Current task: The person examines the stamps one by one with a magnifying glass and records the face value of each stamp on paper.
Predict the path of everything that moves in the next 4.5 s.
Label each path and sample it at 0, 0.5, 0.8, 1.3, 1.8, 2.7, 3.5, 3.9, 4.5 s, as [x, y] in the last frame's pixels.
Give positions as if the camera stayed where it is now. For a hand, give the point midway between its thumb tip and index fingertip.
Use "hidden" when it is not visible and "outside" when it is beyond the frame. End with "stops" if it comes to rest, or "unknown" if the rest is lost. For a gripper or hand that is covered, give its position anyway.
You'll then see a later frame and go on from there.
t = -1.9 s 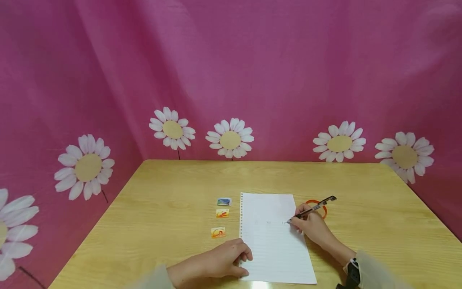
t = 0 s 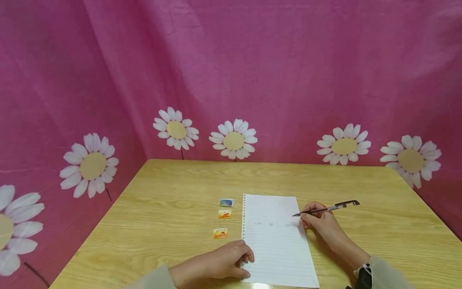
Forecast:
black pen: [326, 209] [347, 206] [364, 207] [383, 211] [385, 208] [376, 215] [368, 228] [358, 234] [355, 238]
right hand: [301, 209] [319, 205] [334, 203] [352, 205] [353, 203] [352, 201] [353, 202] [341, 206] [338, 208]

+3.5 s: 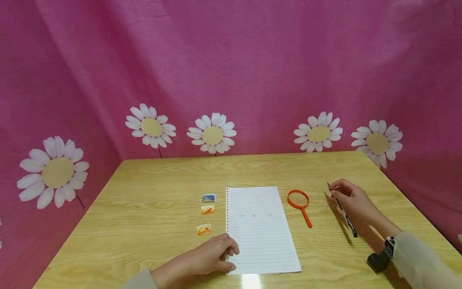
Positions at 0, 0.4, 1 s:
black pen: [342, 210] [333, 217] [331, 220]
right hand: [329, 187] [318, 192] [316, 194]

